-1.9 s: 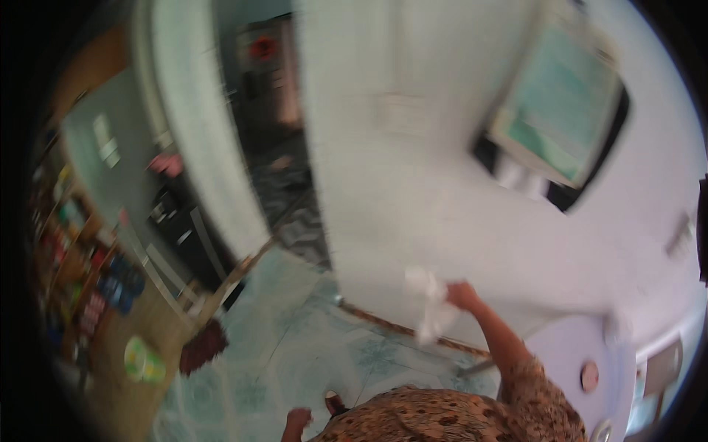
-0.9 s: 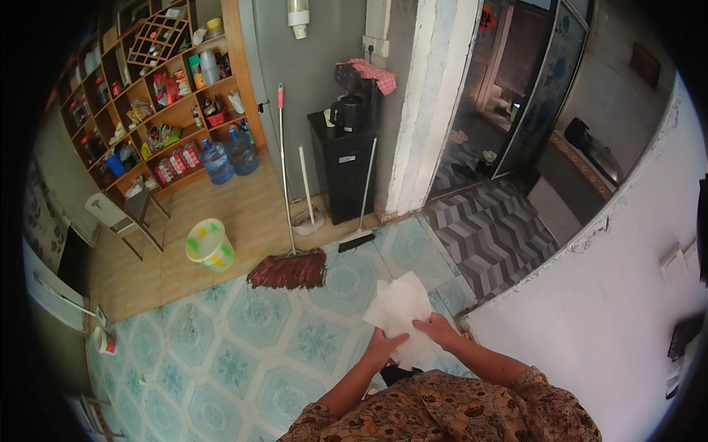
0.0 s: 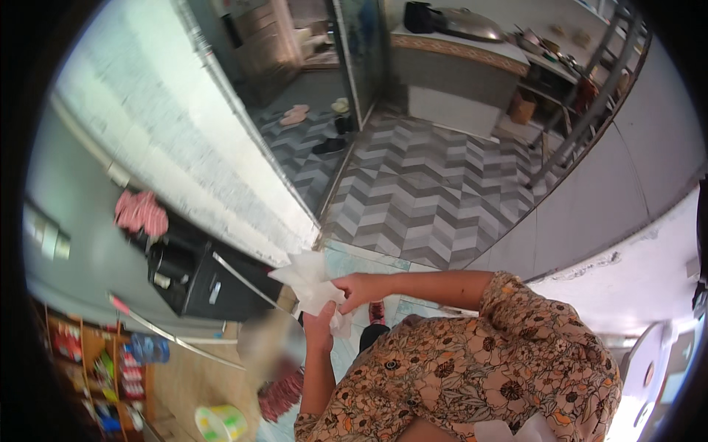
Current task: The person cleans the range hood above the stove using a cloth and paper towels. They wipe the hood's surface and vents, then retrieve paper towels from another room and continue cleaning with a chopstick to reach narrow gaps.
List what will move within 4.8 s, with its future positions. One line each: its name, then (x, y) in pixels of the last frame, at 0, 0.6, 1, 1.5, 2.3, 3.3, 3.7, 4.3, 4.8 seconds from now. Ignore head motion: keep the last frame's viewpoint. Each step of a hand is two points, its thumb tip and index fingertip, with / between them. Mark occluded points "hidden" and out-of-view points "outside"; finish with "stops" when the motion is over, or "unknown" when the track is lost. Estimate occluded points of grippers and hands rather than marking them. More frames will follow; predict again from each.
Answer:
bunch of white paper towels: (312, 287) (395, 137) (407, 104) (516, 108) (583, 134) (630, 147) (644, 147) (656, 149) (665, 154)
single white paper towel: hidden (444, 120) (469, 115) (548, 173) (607, 184) (641, 191) (648, 204) (660, 187) (673, 176)
left hand: (332, 304)/(326, 288) (392, 139)/(392, 140) (406, 107)/(407, 109) (514, 105)/(516, 108) (583, 134)/(583, 137) (632, 148)/(629, 147) (646, 147)/(643, 147) (657, 150)/(655, 148) (666, 156)/(664, 154)
right hand: (341, 307)/(328, 297) (458, 126)/(453, 127) (477, 116)/(480, 115) (553, 178)/(552, 177) (611, 186)/(610, 187) (646, 194)/(644, 194) (651, 207)/(650, 207) (663, 189)/(662, 189) (676, 181)/(675, 179)

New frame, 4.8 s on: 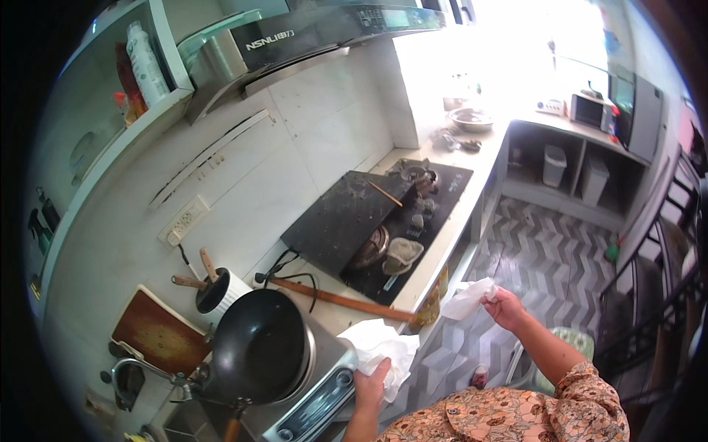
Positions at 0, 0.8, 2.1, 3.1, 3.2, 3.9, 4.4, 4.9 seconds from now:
bunch of white paper towels: (381, 350) (355, 319) hidden hidden hidden hidden hidden hidden
single white paper towel: (469, 297) (356, 79) (302, 56) (300, 44) (274, 64) (298, 55) (257, 70) (270, 57)
left hand: (389, 363)/(379, 349) (375, 339)/(364, 342) (386, 316)/(384, 335) (388, 311)/(380, 327) (389, 306)/(380, 324) (395, 321)/(389, 340) (401, 323)/(391, 338) (388, 298)/(385, 317)
right hand: (490, 295)/(482, 285) (363, 81)/(363, 78) (305, 52)/(310, 53) (296, 48)/(296, 52) (285, 57)/(286, 59) (299, 58)/(302, 58) (256, 75)/(257, 76) (269, 62)/(266, 62)

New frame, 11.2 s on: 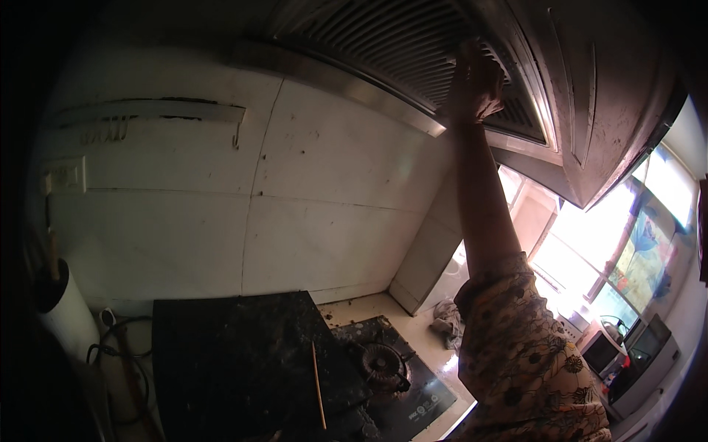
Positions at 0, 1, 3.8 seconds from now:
single white paper towel: (490, 69) hidden (395, 58)
right hand: (463, 53)/(470, 42) (394, 78)/(397, 75) (391, 58)/(395, 59)

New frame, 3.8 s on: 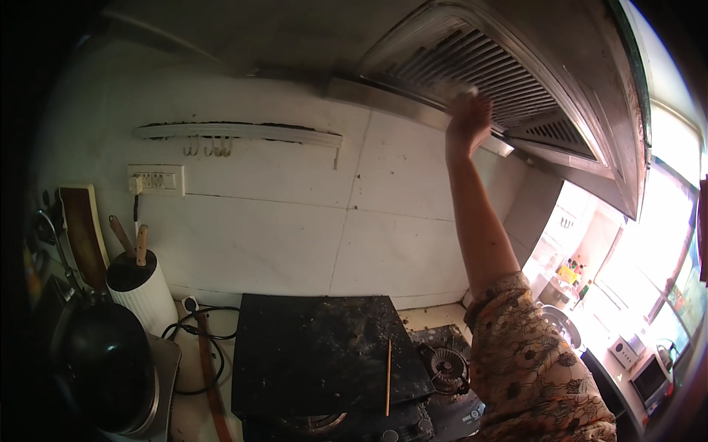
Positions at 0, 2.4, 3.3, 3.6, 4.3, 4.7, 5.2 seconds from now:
bunch of white paper towels: hidden hidden (277, 437) (278, 431) (291, 378) (276, 383) (276, 383)
single white paper towel: (461, 92) (422, 128) (402, 351) (416, 350) (416, 350) (416, 350) (415, 342)
wooden chopstick: (388, 377) (388, 377) (388, 377) (385, 373) (372, 371) (438, 361) (441, 357)
right hand: (458, 93)/(462, 93) (420, 136)/(426, 138) (410, 355)/(412, 337) (373, 394)/(386, 384) (387, 388)/(392, 387) (461, 376)/(458, 370) (463, 371)/(459, 366)

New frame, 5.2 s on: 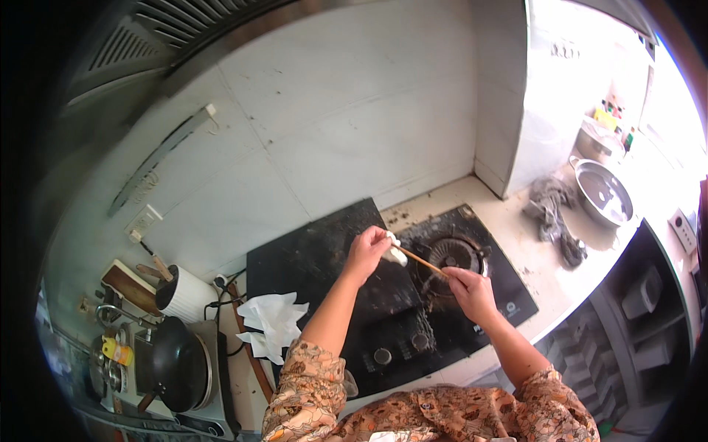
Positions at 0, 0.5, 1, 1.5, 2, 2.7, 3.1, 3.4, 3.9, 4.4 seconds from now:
single white paper towel: (393, 249) (304, 151) outside (168, 2) (217, 9) (260, 37) outside outside outside outside
wooden chopstick: (424, 263) (340, 184) outside (191, 52) (233, 25) (287, 84) (280, 15) (281, 5) hidden hidden
left hand: (389, 237)/(386, 238) (319, 195)/(286, 165) (297, 321)/(279, 303) (284, 347)/(266, 332) (263, 373)/(245, 360) (268, 390)/(250, 377) (285, 379)/(269, 367) (285, 371)/(270, 359) (285, 366)/(267, 352) (292, 361)/(273, 347)
right hand: (452, 278)/(448, 271) (372, 221)/(360, 210) (280, 40)/(275, 28) (187, 5)/(178, 15) (218, 5)/(222, 9) (274, 54)/(275, 67) outside outside outside outside

